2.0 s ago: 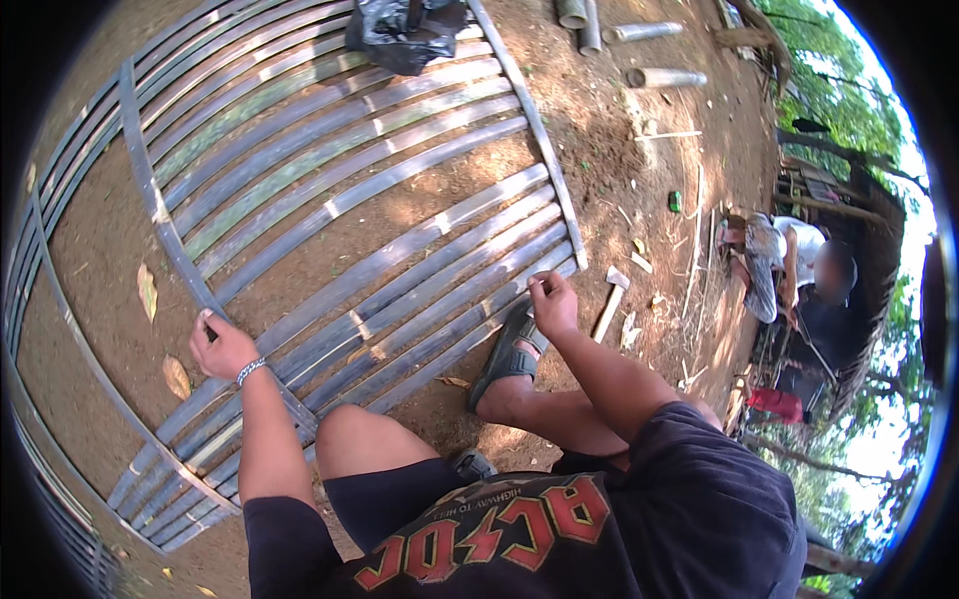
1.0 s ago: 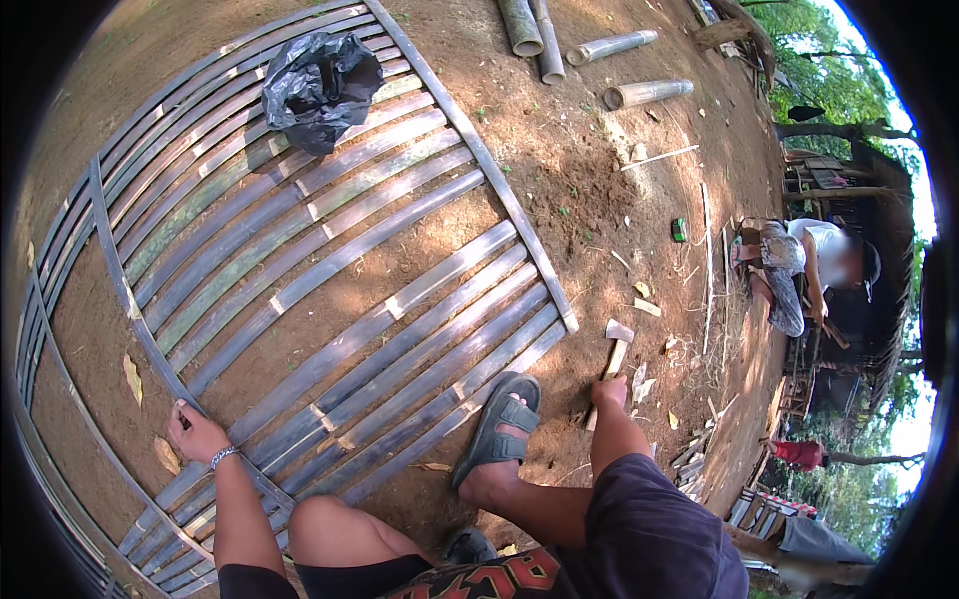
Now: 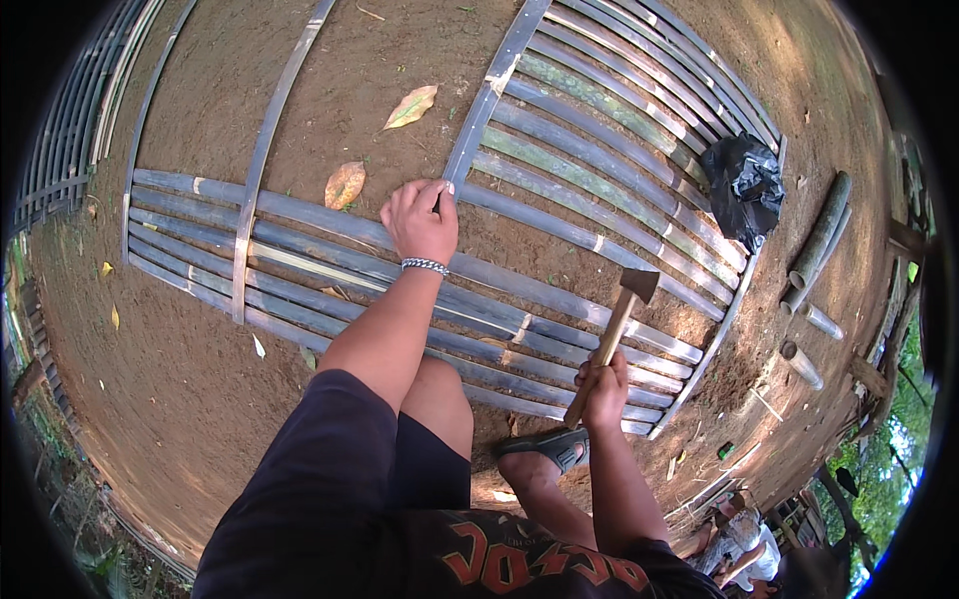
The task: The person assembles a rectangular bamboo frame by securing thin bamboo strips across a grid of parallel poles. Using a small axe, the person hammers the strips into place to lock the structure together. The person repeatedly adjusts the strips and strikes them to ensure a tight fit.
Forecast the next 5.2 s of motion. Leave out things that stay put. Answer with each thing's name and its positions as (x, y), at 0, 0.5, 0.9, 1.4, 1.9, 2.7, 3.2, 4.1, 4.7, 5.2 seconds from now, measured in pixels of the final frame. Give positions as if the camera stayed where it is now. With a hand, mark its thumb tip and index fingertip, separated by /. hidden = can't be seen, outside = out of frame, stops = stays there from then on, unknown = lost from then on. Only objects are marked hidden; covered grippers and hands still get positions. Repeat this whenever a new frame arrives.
small axe with wooden handle: (616, 328) (510, 251) (474, 230) (480, 215) (473, 222) (491, 222) (482, 224) (493, 217) (477, 213) (592, 267)
left hand: (449, 190)/(444, 187) (454, 192)/(452, 187) (455, 193)/(452, 189) (454, 193)/(453, 190) (453, 195)/(452, 193) (439, 191)/(432, 180) (417, 190)/(392, 167) (416, 188)/(391, 165) (418, 191)/(393, 167) (410, 190)/(385, 165)
right hand: (599, 365)/(599, 345) (526, 319)/(537, 284) (511, 287)/(519, 244) (514, 279)/(522, 235) (514, 281)/(520, 237) (523, 287)/(530, 243) (519, 273)/(521, 226) (524, 274)/(529, 237) (523, 263)/(526, 243) (585, 319)/(591, 306)

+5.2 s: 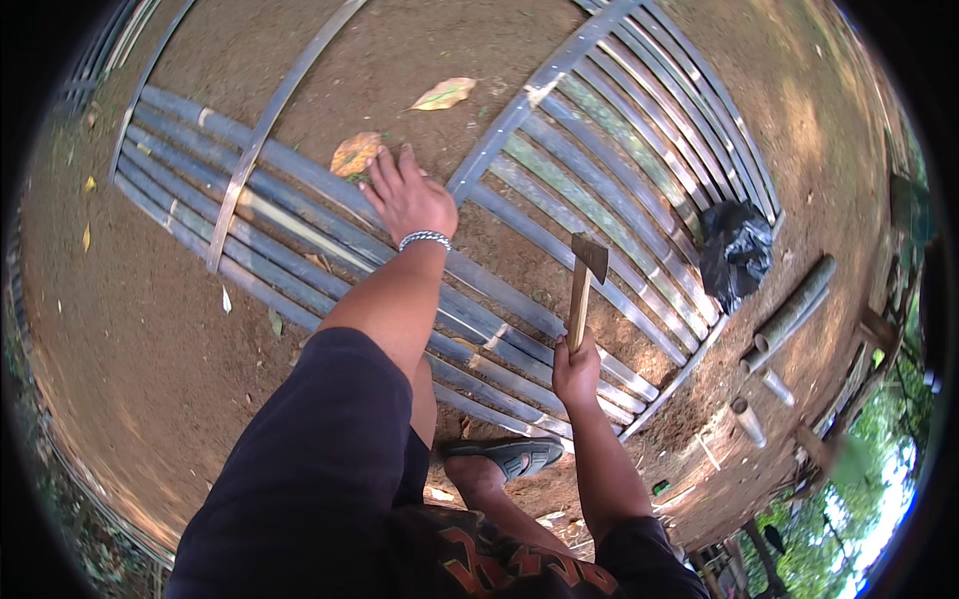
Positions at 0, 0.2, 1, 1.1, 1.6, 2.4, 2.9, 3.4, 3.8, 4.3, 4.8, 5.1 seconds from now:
small axe with wooden handle: (581, 292) (611, 355) (658, 428) (656, 430) (658, 429) (659, 426) stops
left hand: (417, 177)/(398, 147) (405, 170)/(388, 145) (715, 205)/(712, 197) (716, 201)/(715, 192) (710, 185)/(714, 175) (725, 294)/(728, 285) (682, 344)/(687, 331) (689, 348)/(689, 346) stops
right hand: (560, 338)/(568, 327) (587, 391)/(594, 384) (640, 416)/(639, 417) stops

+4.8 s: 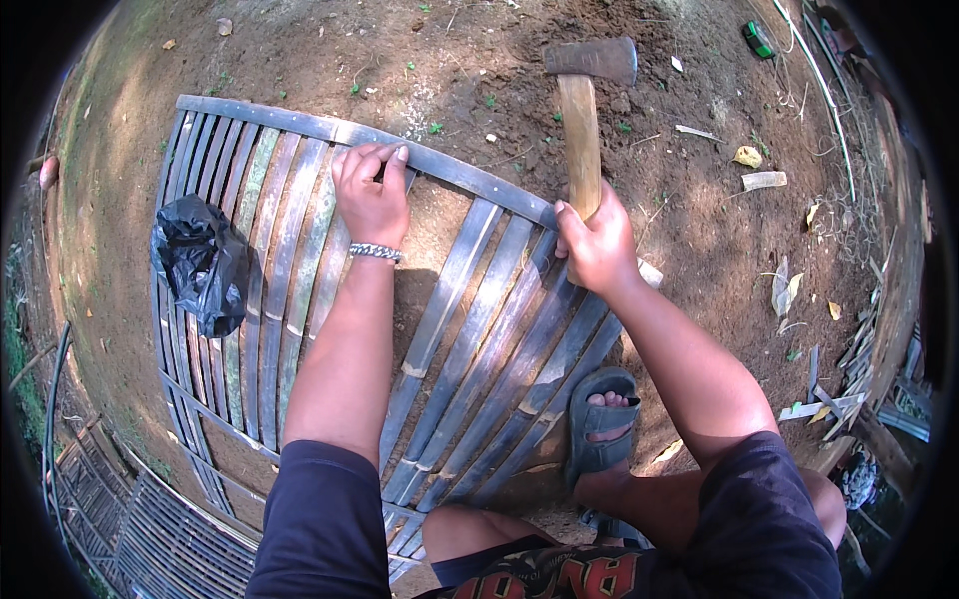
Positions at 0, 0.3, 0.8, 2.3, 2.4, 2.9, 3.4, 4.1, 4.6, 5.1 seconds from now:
small axe with wooden handle: (581, 132) (582, 133) (588, 132) (554, 94) (555, 90) (553, 92) (548, 95) (545, 92) (534, 106) (475, 174)
left hand: (401, 152)/(398, 151) (404, 151)/(399, 149) (410, 152)/(404, 150) (408, 231)/(402, 231) (410, 230)/(404, 231) (406, 227)/(400, 228) (398, 228)/(394, 228) (406, 155)/(402, 154) (419, 157)/(416, 156) (415, 157)/(412, 155)
right hand: (559, 205)/(567, 195) (558, 205)/(566, 194) (562, 204)/(570, 189) (529, 158)/(541, 143) (530, 158)/(542, 140) (527, 158)/(539, 137) (522, 160)/(538, 146) (520, 165)/(534, 151) (512, 177)/(530, 167) (520, 237)/(514, 191)

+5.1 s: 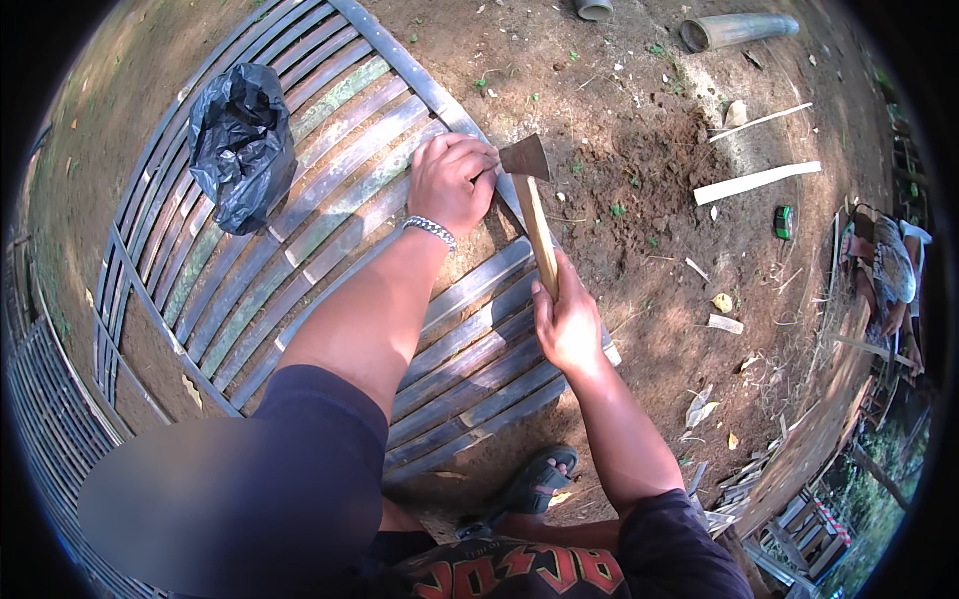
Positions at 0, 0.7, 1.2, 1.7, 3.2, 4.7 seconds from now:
small axe with wooden handle: (533, 217) (545, 212) (544, 213) (595, 148) (630, 153) (561, 170)
left hand: (491, 171)/(489, 168) (492, 169)/(491, 165) (491, 169)/(490, 167) (493, 172)/(491, 171) (555, 241)/(518, 172) (598, 225)/(585, 216)
right hand: (540, 285)/(556, 248) (539, 278)/(550, 241) (540, 279)/(555, 242) (550, 171)/(563, 163) (585, 195)/(596, 181) (607, 197)/(598, 174)

